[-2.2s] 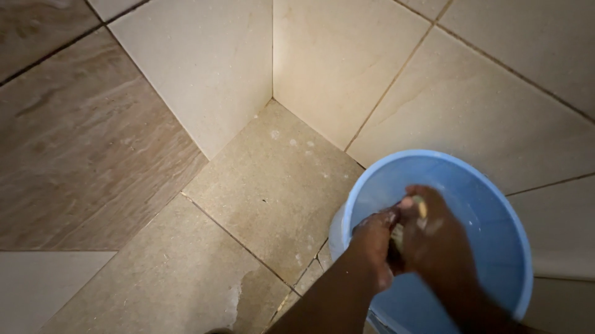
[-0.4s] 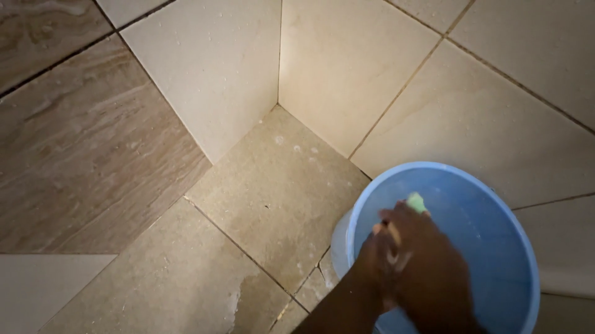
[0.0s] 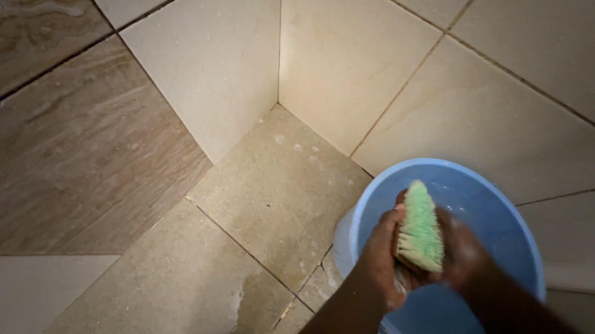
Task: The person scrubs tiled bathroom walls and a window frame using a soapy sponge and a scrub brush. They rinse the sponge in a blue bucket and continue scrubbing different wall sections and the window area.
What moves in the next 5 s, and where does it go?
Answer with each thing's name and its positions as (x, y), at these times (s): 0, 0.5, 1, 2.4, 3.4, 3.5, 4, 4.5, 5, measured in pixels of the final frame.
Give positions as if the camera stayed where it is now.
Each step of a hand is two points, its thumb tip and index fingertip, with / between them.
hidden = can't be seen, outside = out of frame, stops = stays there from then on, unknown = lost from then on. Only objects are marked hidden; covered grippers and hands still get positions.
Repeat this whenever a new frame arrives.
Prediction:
yellow soap bar: (429, 229) (467, 218) hidden hidden hidden hidden hidden hidden hidden
left hand: (397, 207)/(424, 213) (403, 202)/(422, 194) unknown
right hand: (415, 261)/(414, 212) (468, 201)/(461, 186) unknown

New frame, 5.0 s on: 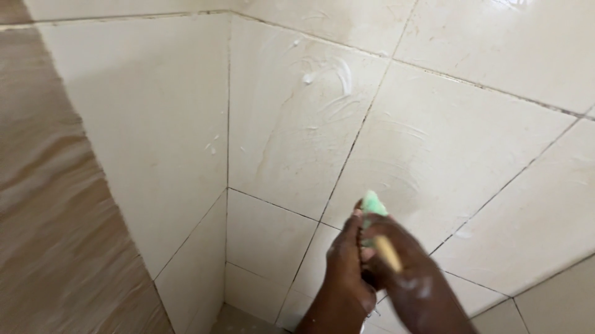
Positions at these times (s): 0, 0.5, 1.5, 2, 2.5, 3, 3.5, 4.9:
scrub brush with green bristles: (373, 213) (380, 210) (429, 288) (379, 241) (393, 211) (384, 207) (416, 249) (431, 220)
yellow soap bar: (388, 252) (375, 258) (443, 221) (431, 245) (410, 257) (419, 243) (452, 248) hidden
left hand: (355, 224)/(375, 214) (355, 224)/(380, 219) (408, 245)/(416, 241) (349, 219)/(365, 214) (375, 218)/(411, 239) (368, 204)/(389, 228) (396, 212)/(407, 232) (425, 213)/(418, 242)
right hand: (372, 245)/(368, 223) (357, 253)/(358, 236) (431, 209)/(432, 223) (417, 228)/(407, 221) (389, 240)/(397, 216) (407, 235)/(400, 214) (435, 226)/(424, 221) (450, 232)/(448, 215)

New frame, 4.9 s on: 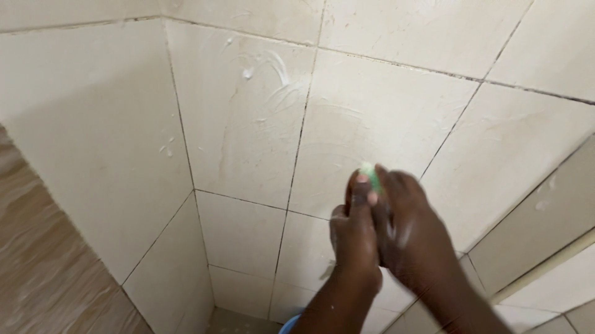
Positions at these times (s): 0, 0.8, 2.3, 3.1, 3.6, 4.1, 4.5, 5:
scrub brush with green bristles: (369, 184) (415, 228) hidden hidden hidden outside outside (530, 251)
left hand: (358, 177)/(365, 208) (400, 192)/(400, 205) unknown
right hand: (378, 189)/(382, 177) (447, 224)/(442, 223) unknown

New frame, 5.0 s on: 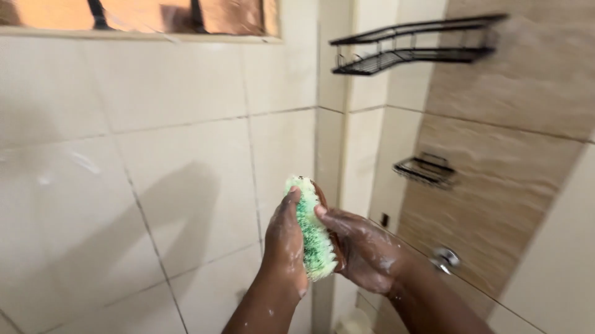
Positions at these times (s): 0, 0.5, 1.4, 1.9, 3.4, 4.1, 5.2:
scrub brush with green bristles: (314, 229) (248, 142) (88, 4) outside outside outside outside
left hand: (291, 182)/(310, 192) (205, 116)/(228, 129) (75, 60)/(21, 24) (26, 43)/outside (29, 50)/outside (11, 41)/outside unknown
right hand: (320, 212)/(308, 215) (239, 136)/(229, 114) (89, 30)/outside (32, 9)/outside outside outside outside

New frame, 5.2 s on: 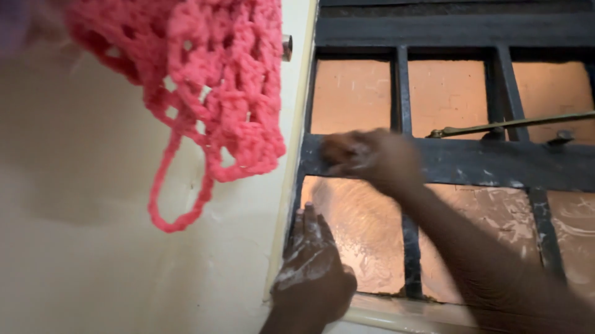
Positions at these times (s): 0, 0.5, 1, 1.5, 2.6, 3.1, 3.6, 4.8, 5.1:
scrub brush with green bristles: (342, 151) (357, 203) (398, 197) (403, 230) (386, 237) (408, 163) (486, 149) (557, 173) (470, 236)
right hand: (340, 177)/(357, 149) (366, 208)/(377, 177) (385, 238)/(386, 195) (395, 253)/(393, 223) (378, 261)/(382, 236) (399, 189)/(414, 156) (477, 179)/(499, 143) (547, 177)/(556, 168) (473, 248)/(469, 210)

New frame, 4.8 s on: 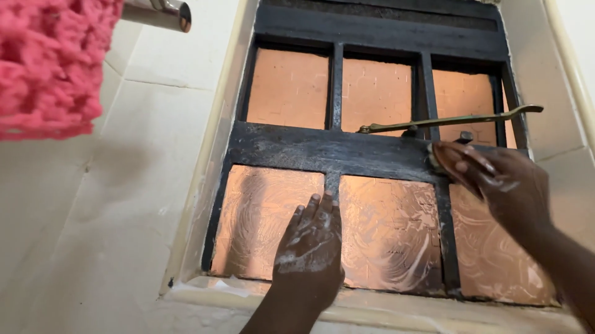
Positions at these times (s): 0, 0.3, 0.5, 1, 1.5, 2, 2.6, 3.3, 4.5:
scrub brush with green bristles: (460, 168) (395, 221) (430, 193) (443, 191) (383, 206) (412, 219) (505, 232) (471, 241) (457, 213)
left hand: (327, 247)/(332, 202) (346, 243)/(335, 200) (346, 242)/(336, 203) (336, 241)/(336, 194) (339, 231)/(337, 200) (336, 231)/(335, 207) (369, 252)/(366, 237) (432, 276)/(414, 218) (427, 274)/(410, 211)
right hand: (453, 171)/(460, 163) (397, 231)/(396, 199) (424, 205)/(425, 187) (438, 201)/(442, 192) (396, 214)/(401, 202) (409, 241)/(406, 226) (496, 230)/(504, 210) (454, 252)/(455, 214) (437, 214)/(448, 180)

